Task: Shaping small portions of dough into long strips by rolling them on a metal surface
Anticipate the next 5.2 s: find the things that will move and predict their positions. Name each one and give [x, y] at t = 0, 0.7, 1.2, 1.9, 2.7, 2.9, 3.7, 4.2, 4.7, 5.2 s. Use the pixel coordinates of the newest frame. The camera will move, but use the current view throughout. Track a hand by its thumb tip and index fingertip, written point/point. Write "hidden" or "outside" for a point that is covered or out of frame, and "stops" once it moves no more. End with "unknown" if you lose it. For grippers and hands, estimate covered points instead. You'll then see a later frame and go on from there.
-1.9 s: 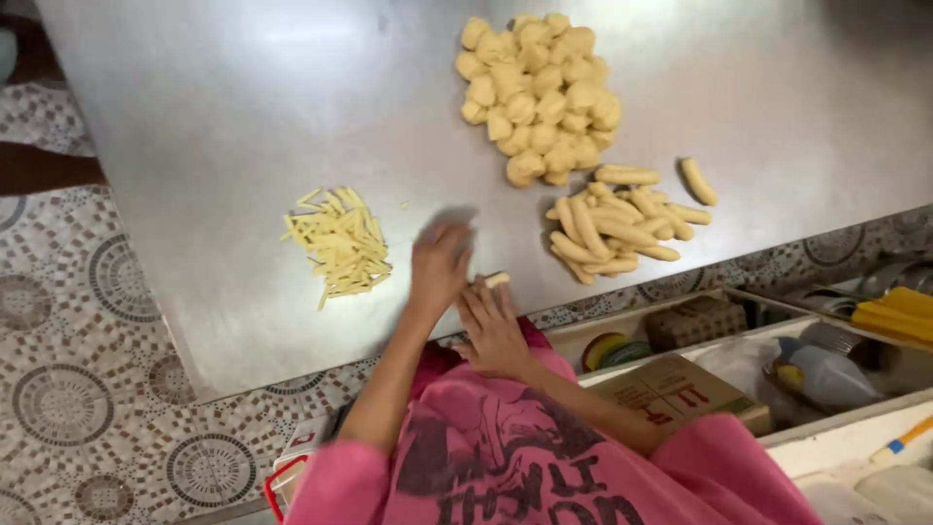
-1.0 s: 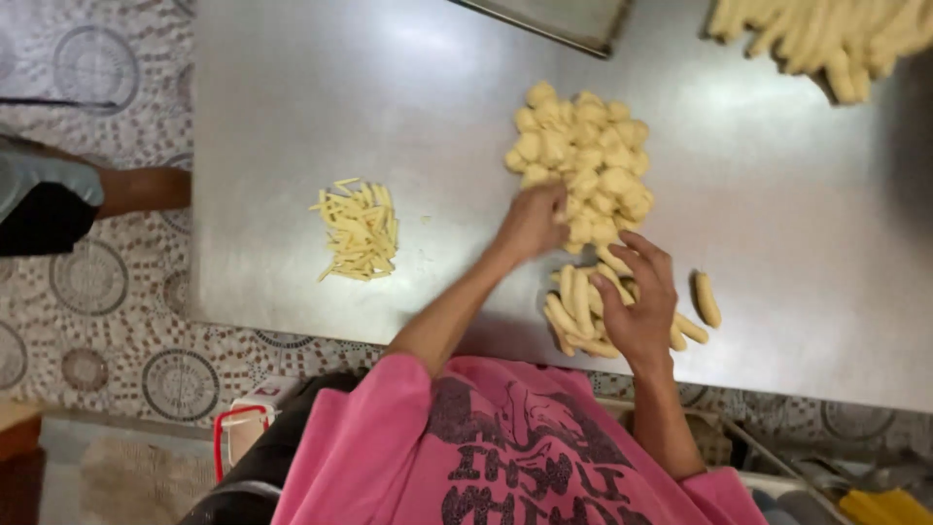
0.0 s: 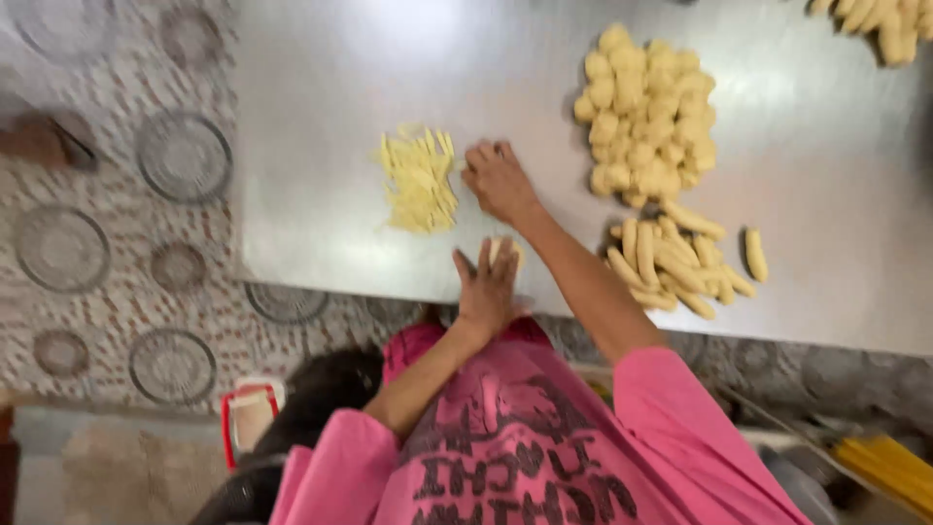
dough piece: [503, 255] [505, 256] [503, 268] [511, 244] [704, 217] stops
dough piece: hidden hidden hidden hidden [534, 243] [511, 248] [512, 252] [519, 259] [516, 272] [524, 189]
cheese stick: [465, 166] [521, 250] hidden hidden hidden hidden hidden hidden hidden hidden
left hand: [530, 306]/[516, 255] [510, 256]/[518, 228] [496, 284]/[501, 261] [454, 278]/[465, 261] [558, 240]/[561, 230] [554, 279]/[550, 238] [511, 261]/[510, 256] [513, 278]/[510, 265] [504, 285]/[508, 270] [410, 265]/[413, 252]
right hand: [470, 176]/[472, 179] [511, 257]/[522, 237] [500, 279]/[507, 256] [470, 270]/[506, 229] [596, 199]/[604, 181] [483, 170]/[482, 159] [515, 265]/[527, 261] [515, 275]/[520, 258] [520, 281]/[523, 265] [483, 133]/[526, 84]

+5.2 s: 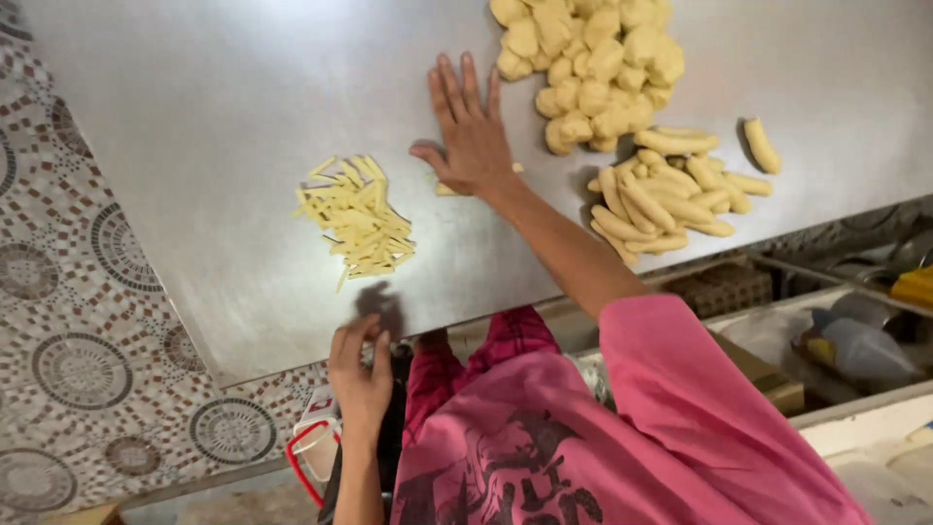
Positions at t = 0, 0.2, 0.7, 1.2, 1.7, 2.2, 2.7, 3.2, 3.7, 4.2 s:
dough piece: [478, 179] [506, 240] [558, 273] [678, 133] stops
dough piece: hidden hidden [592, 110] [477, 255] [467, 270] [484, 253] [493, 249] [470, 285] [487, 247] [590, 261]
left hand: [380, 334]/[378, 317] [482, 183]/[487, 170] [595, 130]/[592, 99] [531, 269]/[502, 235] [449, 327]/[449, 309] [487, 259]/[484, 256] [490, 263]/[475, 259] [448, 329]/[431, 298] [468, 296]/[472, 271] [570, 53]/[560, 32]
right hand: [405, 147]/[431, 72] [473, 293]/[477, 242] [592, 283]/[585, 264] [482, 204]/[470, 182] [443, 211]/[449, 200] [486, 259]/[497, 249] [504, 253]/[504, 238] [471, 323]/[469, 281] [465, 295]/[465, 241] [599, 290]/[597, 260]

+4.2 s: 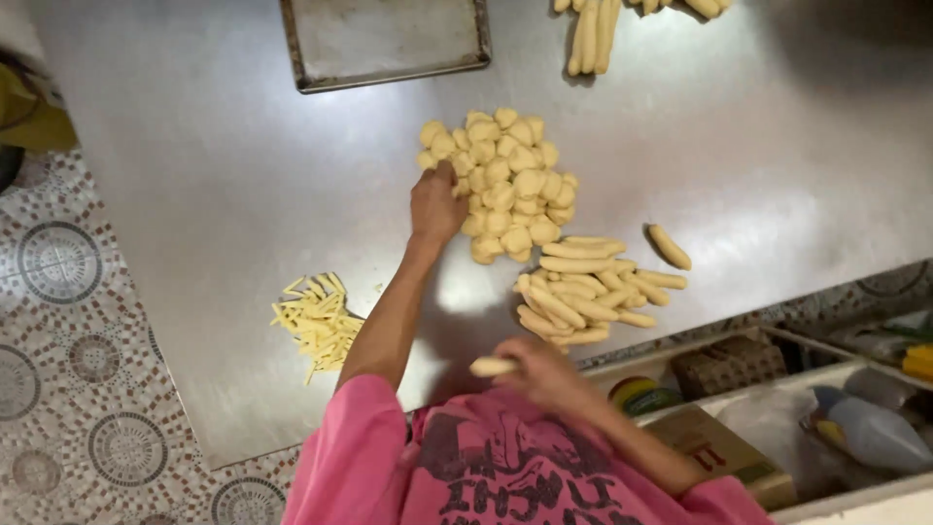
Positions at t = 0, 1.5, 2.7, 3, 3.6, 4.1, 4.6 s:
dough piece: [494, 366] [585, 242] stops
dough piece: [458, 182] [413, 360] [428, 350] [429, 348] [408, 375] [422, 356] [409, 329]
cheese stick: hidden [366, 337] [405, 371] hidden hidden hidden hidden
left hand: [465, 199]/[453, 186] [431, 408]/[415, 371] [406, 379]/[396, 364] [407, 388]/[406, 369] [376, 440]/[360, 411] [381, 427]/[385, 407] [433, 295]/[401, 267]
right hand: [495, 395]/[494, 367] [363, 345]/[357, 329] [406, 380]/[401, 363] [412, 386]/[409, 369] [381, 432]/[383, 391] [383, 428]/[385, 382] [551, 333]/[553, 300]

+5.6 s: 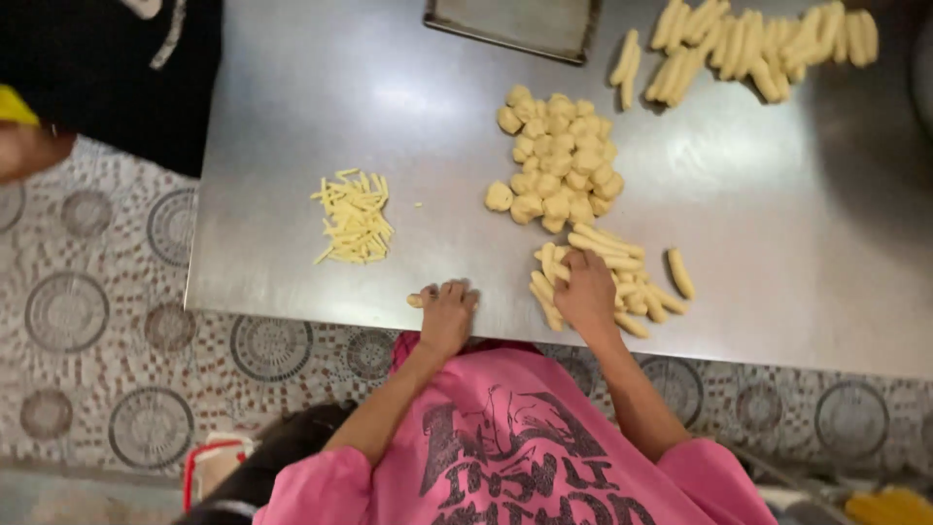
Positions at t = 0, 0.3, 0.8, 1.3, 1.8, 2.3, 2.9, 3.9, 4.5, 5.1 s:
dough piece: [429, 300] [439, 280] [378, 40] [378, 40] hidden hidden hidden hidden hidden hidden
dough roll: [561, 271] [530, 249] [401, 48] [401, 48] hidden hidden hidden hidden hidden hidden
dough roll: [679, 273] [679, 273] [679, 273] [687, 262] [809, 308] [831, 277] [830, 285] hidden hidden hidden
dough roll: hidden hidden hidden [616, 241] [753, 289] [756, 291] [759, 293] hidden hidden hidden
dough roll: hidden hidden hidden hidden hidden hidden hidden [572, 236] [697, 296] [765, 263]
dough roll: hidden hidden hidden hidden hidden hidden hidden [598, 221] [776, 253] [830, 252]
left hand: [470, 309]/[476, 297] [437, 274]/[428, 262] [426, 108]/[411, 85] [632, 270]/[645, 243] [748, 304]/[776, 282] [790, 283]/[785, 253] [802, 314]/[792, 276] [575, 245]/[565, 236] [701, 295]/[694, 285] [783, 236]/[772, 202]
right hand: [556, 281]/[565, 264] [525, 261]/[528, 238] [444, 151]/[451, 128] [699, 278]/[722, 253] [809, 311]/[812, 293] [804, 270]/[829, 238] [799, 285]/[824, 247] [607, 232]/[601, 216] [774, 249]/[789, 235] [811, 232]/[844, 201]

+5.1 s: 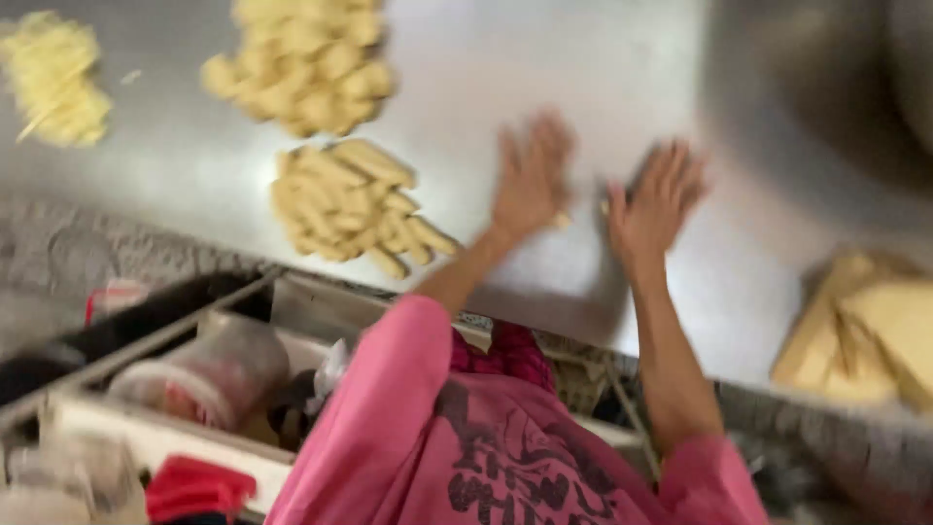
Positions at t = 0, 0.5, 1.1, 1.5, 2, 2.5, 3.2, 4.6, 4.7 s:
dough roll: [542, 216] [391, 273] hidden hidden hidden hidden hidden hidden hidden
dough roll: [627, 216] [494, 272] hidden hidden hidden hidden hidden hidden hidden
dough roll: hidden hidden [238, 145] [281, 170] [545, 244] [560, 255] [516, 185] hidden hidden
dough roll: hidden hidden [300, 144] [413, 190] [606, 257] [621, 243] [640, 226] hidden hidden
left hand: [575, 185]/[571, 133] [395, 267]/[390, 257] [237, 154]/[235, 143] [290, 185]/[276, 181] [527, 270]/[544, 247] [542, 264]/[570, 252] [575, 156]/[567, 104] [244, 178]/[248, 164] [230, 180]/[235, 167]
right hand: [610, 185]/[668, 149] [494, 273]/[495, 236] [296, 163]/[300, 124] [409, 186]/[419, 174] [565, 281]/[605, 250] [591, 251]/[629, 213] [620, 177]/[680, 145] [356, 165]/[353, 136] [351, 167]/[350, 138]

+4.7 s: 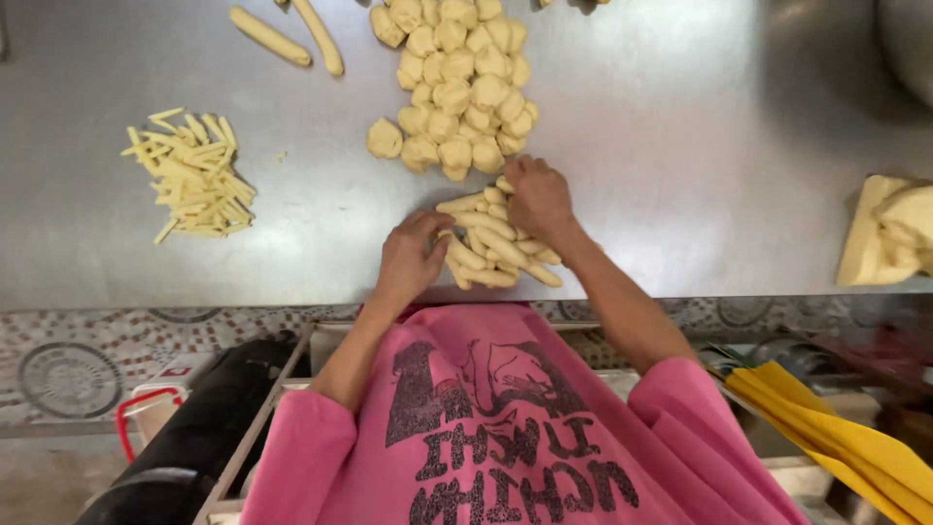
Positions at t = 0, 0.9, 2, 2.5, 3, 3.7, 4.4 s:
dough roll: [446, 238] [295, 236] hidden hidden hidden hidden hidden
dough roll: [506, 184] [357, 235] hidden hidden hidden hidden hidden
dough roll: hidden hidden [362, 276] [179, 45] outside outside hidden
dough roll: hidden hidden [453, 247] [234, 34] outside outside hidden
dough roll: hidden hidden hidden hidden hidden [385, 313] outside
dough roll: hidden hidden hidden hidden hidden [476, 270] outside
left hand: [448, 238]/[455, 224] [332, 257]/[330, 209] [333, 290]/[334, 269] [110, 3]/outside [447, 235]/[460, 221] [385, 325]/[373, 308] [175, 32]/outside
right hand: [516, 200]/[510, 174] [333, 264]/[327, 208] [441, 261]/[448, 236] [169, 12]/outside [481, 248]/[491, 225] [466, 281]/[474, 260] [267, 122]/[263, 75]

